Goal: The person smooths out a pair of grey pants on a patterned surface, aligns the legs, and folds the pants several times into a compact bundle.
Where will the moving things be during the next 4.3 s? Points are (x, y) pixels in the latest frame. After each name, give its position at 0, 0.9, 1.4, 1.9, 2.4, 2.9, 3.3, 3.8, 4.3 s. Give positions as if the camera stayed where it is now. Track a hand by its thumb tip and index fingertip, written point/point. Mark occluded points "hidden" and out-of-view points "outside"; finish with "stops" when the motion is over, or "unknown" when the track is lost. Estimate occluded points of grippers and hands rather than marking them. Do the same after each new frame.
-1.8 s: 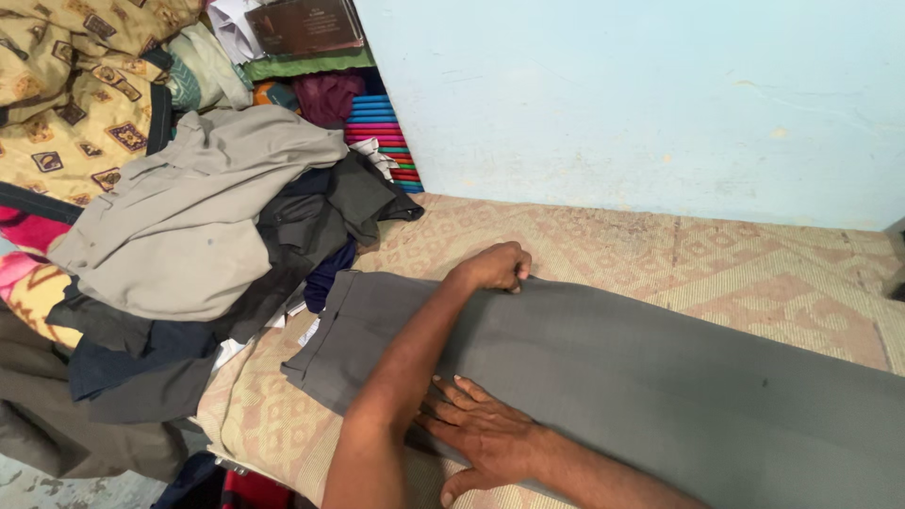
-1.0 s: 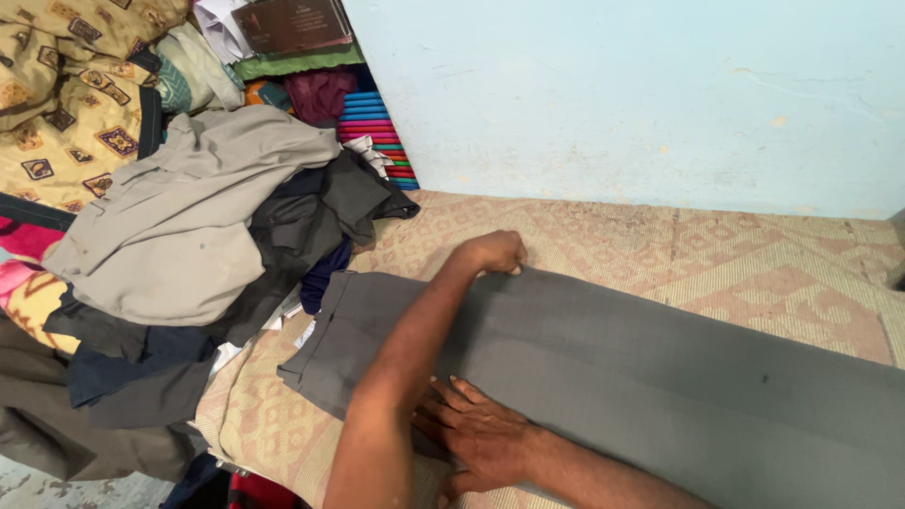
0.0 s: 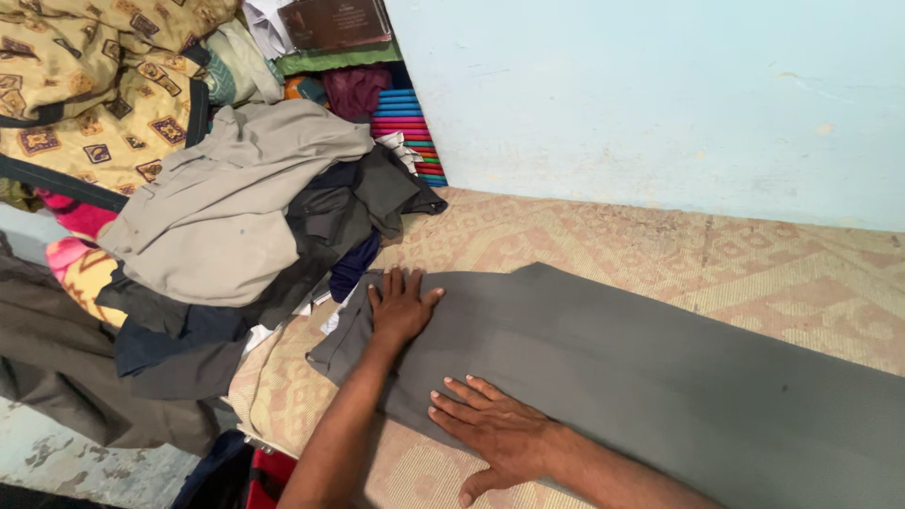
grey pants: (658, 392) (658, 392) (658, 392) (658, 392) (693, 420) (684, 425) (679, 423) (672, 425) (680, 418)
left hand: (450, 293)/(425, 269) (568, 325)/(569, 290) (574, 322)/(578, 285) (584, 320)/(581, 286) (565, 306)/(558, 268) (538, 275)/(525, 266) (580, 292)/(577, 260) outside/(768, 490) outside/(777, 493)
right hand: (466, 508)/(435, 410) (459, 489)/(433, 425) (549, 361)/(581, 300) outside outside outside outside outside outside/(808, 436)

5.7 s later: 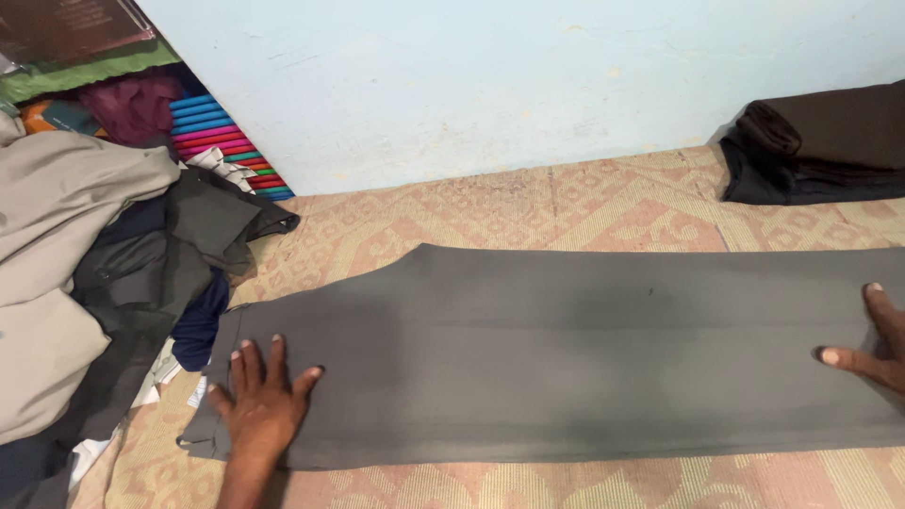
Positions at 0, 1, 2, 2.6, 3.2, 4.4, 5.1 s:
left hand: (318, 368)/(281, 338) (239, 356)/(208, 360) (240, 348)/(222, 352) (226, 340)/(200, 353) (258, 340)/(218, 342) (262, 374)/(229, 355) (252, 370)/(240, 353)
right hand: (817, 346)/(865, 305) (487, 465)/(458, 363) (476, 469)/(447, 369) stops

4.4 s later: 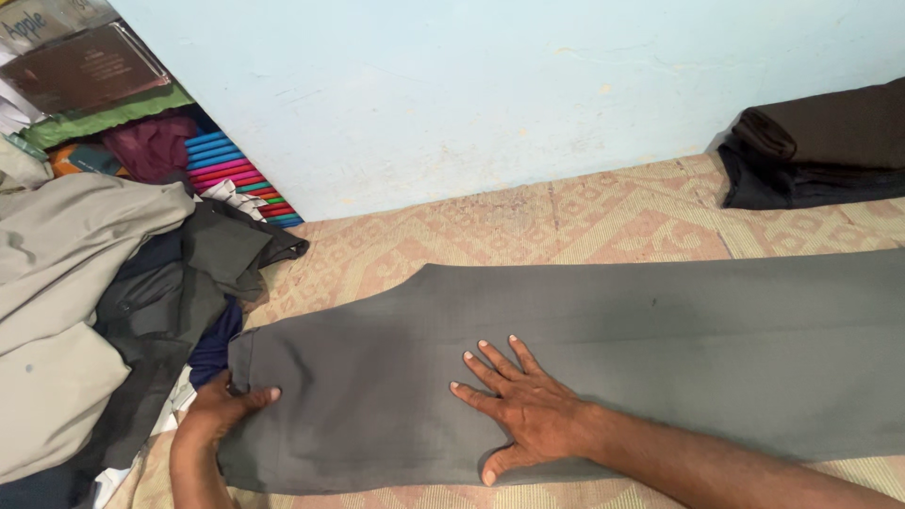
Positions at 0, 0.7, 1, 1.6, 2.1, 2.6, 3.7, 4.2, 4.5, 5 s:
left hand: (276, 397)/(244, 378) (267, 393)/(255, 376) (253, 381)/(254, 371) (264, 385)/(248, 376) (246, 358)/(233, 364) (262, 363)/(243, 390) (251, 360)/(241, 370) (262, 360)/(232, 355) (482, 325)/(459, 291) (546, 318)/(525, 277)
right hand: (491, 489)/(459, 389) (489, 491)/(457, 390) (487, 490)/(457, 390) (487, 490)/(456, 389) (488, 492)/(455, 388) (492, 491)/(455, 383) (627, 424)/(641, 335) (781, 366)/(834, 296) (577, 345)/(594, 265) (580, 339)/(597, 271)

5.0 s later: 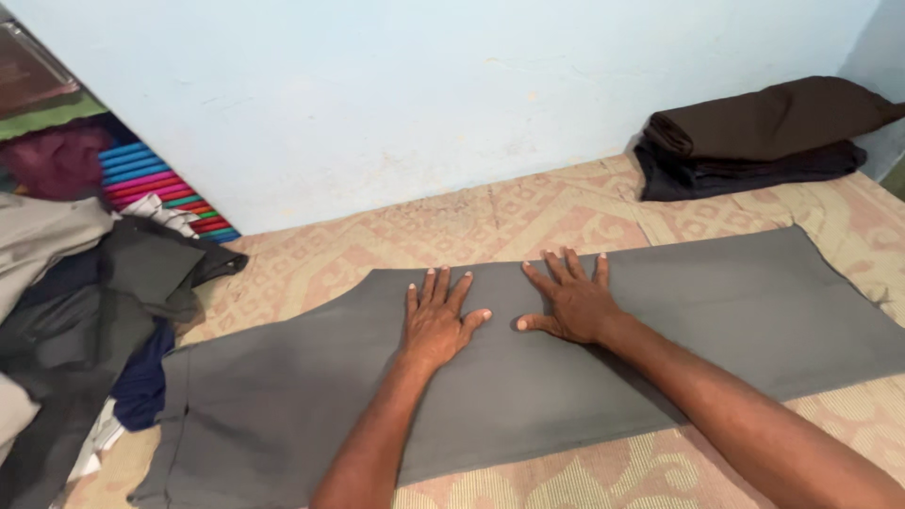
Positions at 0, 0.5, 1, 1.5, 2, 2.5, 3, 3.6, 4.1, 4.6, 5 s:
grey pants: (530, 359) (530, 359) (530, 359) (530, 359) (522, 356) (537, 357) (585, 347) (608, 328) (569, 328) (532, 334) (540, 336)
left hand: (488, 314)/(466, 276) (486, 312)/(467, 278) (581, 430)/(577, 364) (320, 422)/(273, 380) (164, 448)/(149, 451) (241, 399)/(215, 375) (625, 349)/(605, 346) (429, 323)/(429, 338) (407, 320)/(405, 321) (499, 423)/(490, 404) (511, 431)/(511, 430)
right hand: (521, 330)/(531, 265) (706, 267)/(739, 223) (704, 264)/(736, 223) (703, 267)/(711, 262) (609, 363)/(598, 288) (586, 421)/(559, 342) (609, 300)/(587, 333) (709, 287)/(749, 294) (664, 300)/(678, 281) (610, 305)/(619, 310) (628, 309)/(636, 314)

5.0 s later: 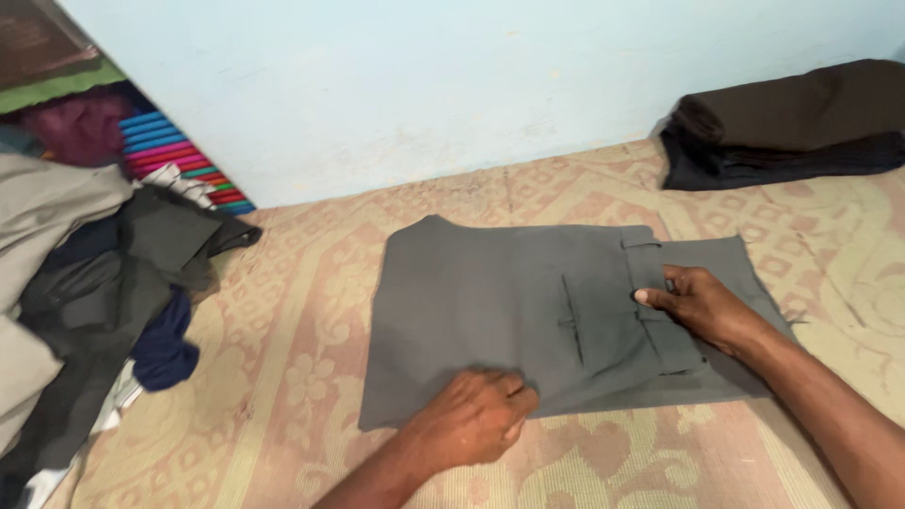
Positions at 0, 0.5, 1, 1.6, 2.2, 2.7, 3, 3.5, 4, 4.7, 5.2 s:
grey pants: (544, 320) (576, 319) (597, 328) (601, 321) (600, 320) (591, 323) stops
left hand: (510, 410)/(510, 409) (517, 419)/(494, 387) (438, 330)/(410, 304) (417, 316)/(403, 316) (416, 321)/(400, 322) (486, 364)/(465, 309) (523, 430)/(509, 339) (482, 318)/(463, 274) (506, 266)/(491, 232) (472, 362)/(455, 307) (468, 358)/(451, 308)
right hand: (634, 297)/(643, 302) (697, 284)/(707, 268) (718, 270)/(733, 270) (737, 279)/(755, 292) (737, 279)/(755, 297) (674, 299)/(704, 254) (572, 423)/(558, 331) (573, 423)/(560, 334) (571, 427)/(558, 332) (649, 321)/(672, 249) (656, 317)/(671, 252)

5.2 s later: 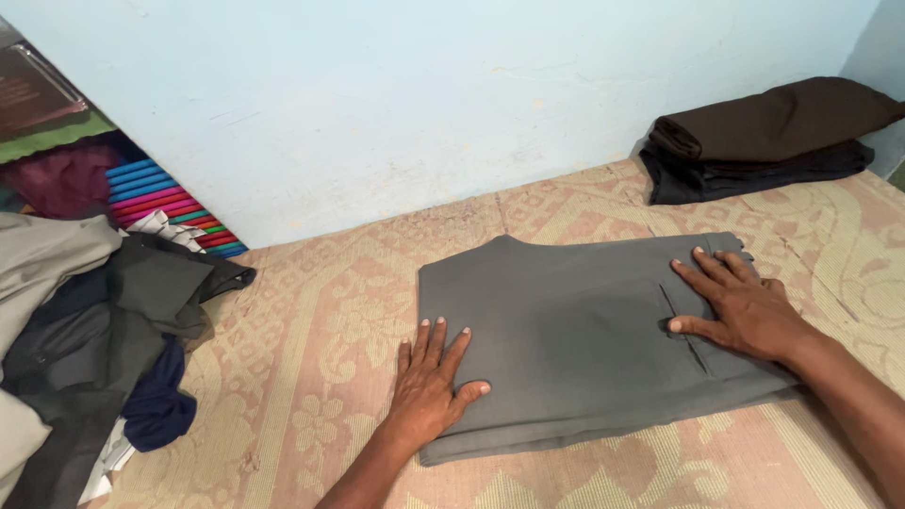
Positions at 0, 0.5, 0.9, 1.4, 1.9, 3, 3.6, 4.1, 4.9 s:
grey pants: (594, 344) (594, 344) (594, 344) (613, 342) (637, 342) (657, 336) (664, 329) (662, 333) (515, 354)
left hand: (489, 385)/(466, 335) (481, 393)/(462, 336) (462, 460)/(454, 356) (448, 388)/(417, 363) (448, 411)/(440, 411) (632, 430)/(638, 385) (636, 380)/(606, 335) (569, 338)/(514, 280) (520, 421)/(477, 367)
right hand: (672, 330)/(679, 264) (635, 335)/(655, 255) (531, 458)/(509, 369) (522, 460)/(513, 351) (578, 412)/(554, 314) (585, 283)/(584, 288) (616, 294)/(620, 274) (609, 289)/(614, 263) (567, 466)/(530, 360)

